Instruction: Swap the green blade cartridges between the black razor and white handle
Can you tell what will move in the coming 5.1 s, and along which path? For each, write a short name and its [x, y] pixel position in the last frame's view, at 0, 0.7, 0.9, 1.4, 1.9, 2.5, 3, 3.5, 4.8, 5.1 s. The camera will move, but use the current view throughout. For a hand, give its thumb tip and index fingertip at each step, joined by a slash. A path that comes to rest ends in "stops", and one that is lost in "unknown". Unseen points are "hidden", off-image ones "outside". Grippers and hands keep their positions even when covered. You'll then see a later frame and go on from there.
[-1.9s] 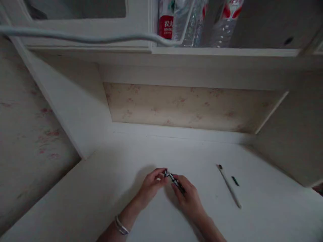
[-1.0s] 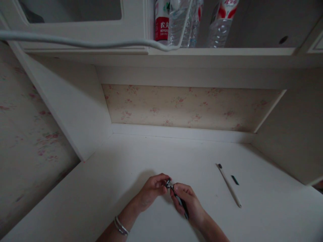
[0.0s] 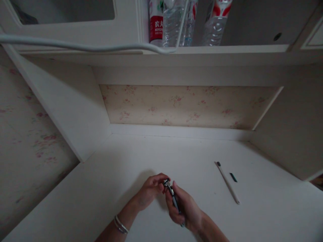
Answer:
black and silver razor handle: [175, 202] [176, 201] [176, 201] [175, 192] [175, 190] [176, 190] [171, 193] [171, 191] [173, 188] [173, 189]
green razor blade cartridge: [166, 182] [168, 183] [168, 183] [163, 174] [160, 169] [160, 168] [161, 175] [161, 175] [162, 177] [162, 178]
left hand: [163, 186]/[170, 181] [166, 190]/[172, 182] [165, 189]/[172, 181] [161, 178]/[165, 171] [163, 174]/[161, 168] [160, 173]/[162, 168] [158, 180]/[165, 172] [159, 180]/[165, 172] [162, 184]/[166, 176] [163, 185]/[166, 178]
right hand: [171, 181]/[168, 199] [173, 181]/[174, 201] [172, 182]/[174, 202] [175, 178]/[167, 187] [171, 178]/[167, 179] [173, 176]/[166, 179] [170, 182]/[164, 191] [169, 183]/[163, 188] [168, 184]/[164, 194] [167, 185]/[163, 194]

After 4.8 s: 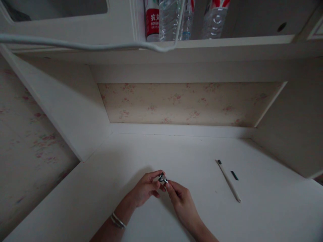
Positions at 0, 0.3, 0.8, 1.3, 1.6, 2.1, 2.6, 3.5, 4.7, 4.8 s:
black and silver razor handle: [172, 188] [173, 188] [173, 188] [170, 188] [172, 197] [167, 191] [157, 174] [120, 156] [117, 160] [118, 158]
green razor blade cartridge: [161, 176] [162, 178] [162, 176] [161, 176] [164, 175] [165, 173] [161, 158] [124, 148] stops
white toothbrush-like handle: [229, 181] [229, 181] [229, 181] [229, 181] [229, 181] [229, 181] [229, 181] [214, 173] [122, 161] [122, 161]
left hand: [161, 184]/[166, 175] [163, 185]/[166, 177] [162, 182]/[165, 174] [160, 182]/[165, 172] [161, 177]/[163, 176] [162, 173]/[163, 173] [159, 180]/[162, 181] [119, 160]/[118, 162] [120, 163]/[121, 162] [122, 165]/[123, 163]
right hand: [167, 183]/[163, 193] [167, 184]/[163, 194] [167, 183]/[164, 193] [169, 181]/[168, 195] [171, 178]/[164, 188] [163, 184]/[160, 182] [156, 167]/[153, 163] [215, 172]/[216, 176] [130, 160]/[133, 157] [144, 158]/[147, 155]

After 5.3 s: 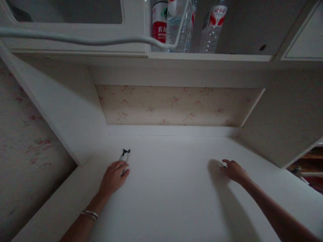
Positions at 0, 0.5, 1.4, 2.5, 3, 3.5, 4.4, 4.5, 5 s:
small green blade cover strip: [225, 167] [228, 168] [169, 157] [132, 158] stops
left hand: [128, 170]/[130, 166] [127, 170]/[129, 166] [127, 169]/[128, 166] [125, 166]/[125, 163] [154, 174]/[151, 181] [164, 183]/[166, 190] [165, 188]/[166, 193] stops
right hand: [224, 167]/[223, 161] [229, 172]/[223, 168] [170, 161]/[168, 157] [162, 165]/[158, 168] [166, 173]/[163, 179] stops

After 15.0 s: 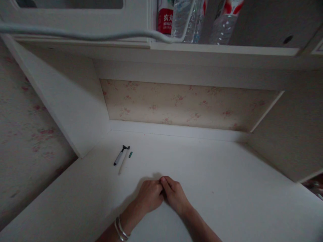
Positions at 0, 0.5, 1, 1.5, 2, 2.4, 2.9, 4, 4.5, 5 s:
black and silver razor handle: [119, 157] [119, 157] [119, 157] [119, 157] [119, 157] [117, 152] [152, 157] [169, 188] [162, 200] [166, 203]
green razor blade cartridge: [125, 147] [125, 147] [125, 147] [125, 147] [127, 149] [123, 141] [156, 144] [165, 168] [157, 180] [161, 184]
left hand: [162, 192]/[164, 191] [161, 191]/[163, 192] [157, 177]/[155, 180] [117, 159]/[115, 156] [116, 162]/[116, 163] [114, 158]/[115, 157] [150, 166]/[152, 169] [157, 174]/[161, 179] [153, 184]/[162, 180] [156, 188]/[166, 188]
right hand: [163, 178]/[160, 187] [163, 178]/[160, 187] [163, 178]/[158, 183] [164, 179]/[159, 182] [164, 179]/[160, 182] [164, 179]/[160, 182] [171, 170]/[166, 172] [171, 177]/[164, 184] [162, 187]/[158, 199] [166, 184]/[162, 205]

